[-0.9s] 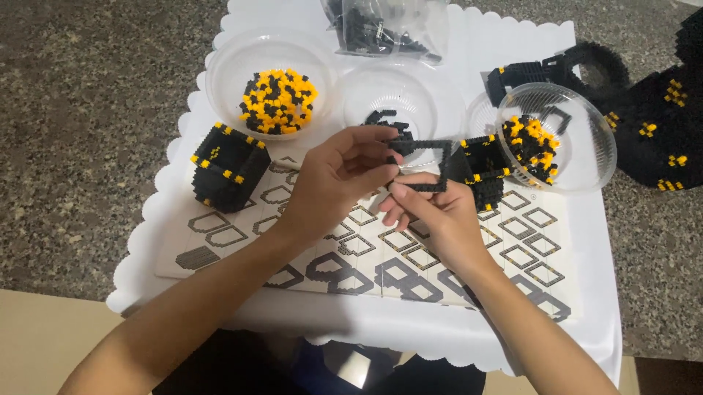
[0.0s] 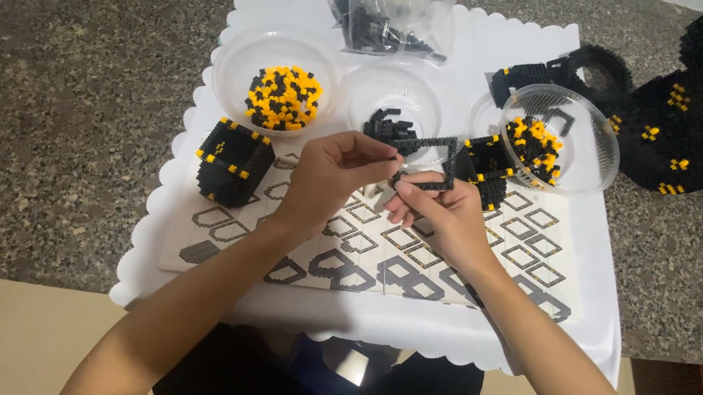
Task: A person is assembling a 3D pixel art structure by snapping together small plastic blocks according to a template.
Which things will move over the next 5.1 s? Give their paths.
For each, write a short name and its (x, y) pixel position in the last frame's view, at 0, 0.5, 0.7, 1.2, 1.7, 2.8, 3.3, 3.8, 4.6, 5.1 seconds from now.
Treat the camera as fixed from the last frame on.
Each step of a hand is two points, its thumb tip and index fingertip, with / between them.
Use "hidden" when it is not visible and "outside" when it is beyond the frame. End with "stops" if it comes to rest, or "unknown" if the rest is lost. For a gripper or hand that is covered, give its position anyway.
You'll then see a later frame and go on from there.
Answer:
black square block frame: (424, 163) (421, 165) (420, 165) (419, 165) (412, 169) (410, 178) (411, 175) (412, 174) (418, 169) (419, 168)
left hand: (396, 169)/(394, 151) (395, 170)/(393, 153) (392, 170)/(392, 154) (389, 171)/(391, 156) (389, 174)/(386, 157) (382, 181)/(386, 172) (383, 177)/(383, 169) (379, 174)/(388, 172) (386, 171)/(378, 162) (393, 168)/(395, 156)
right hand: (401, 188)/(392, 181) (399, 191)/(390, 185) (398, 192)/(390, 184) (398, 194)/(387, 186) (391, 196)/(383, 187) (389, 206)/(381, 198) (390, 202)/(382, 193) (392, 199)/(383, 194) (395, 191)/(384, 186) (394, 195)/(386, 183)

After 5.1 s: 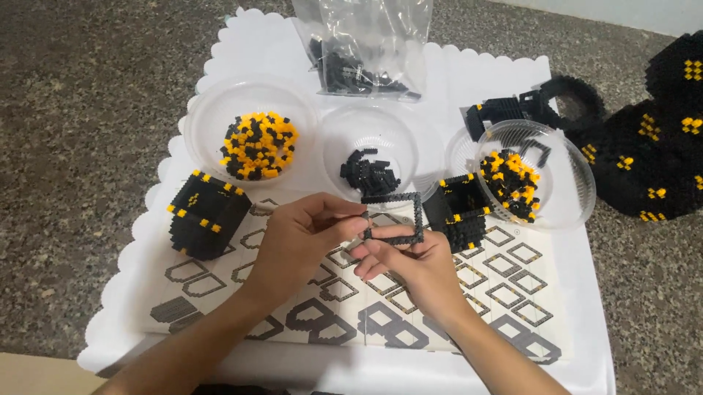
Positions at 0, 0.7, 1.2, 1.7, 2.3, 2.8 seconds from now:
black square block frame: (392, 219) (392, 218) (403, 229) (375, 282) (391, 290) (390, 288)
left hand: (364, 224)/(366, 210) (361, 223)/(364, 210) (370, 234)/(377, 214) (363, 261)/(365, 253) (341, 281)/(350, 263) (343, 293)/(362, 265)
right hand: (369, 247)/(362, 234) (370, 246)/(361, 233) (373, 253)/(370, 236) (382, 285)/(380, 244) (395, 309)/(398, 246) (378, 319)/(392, 249)

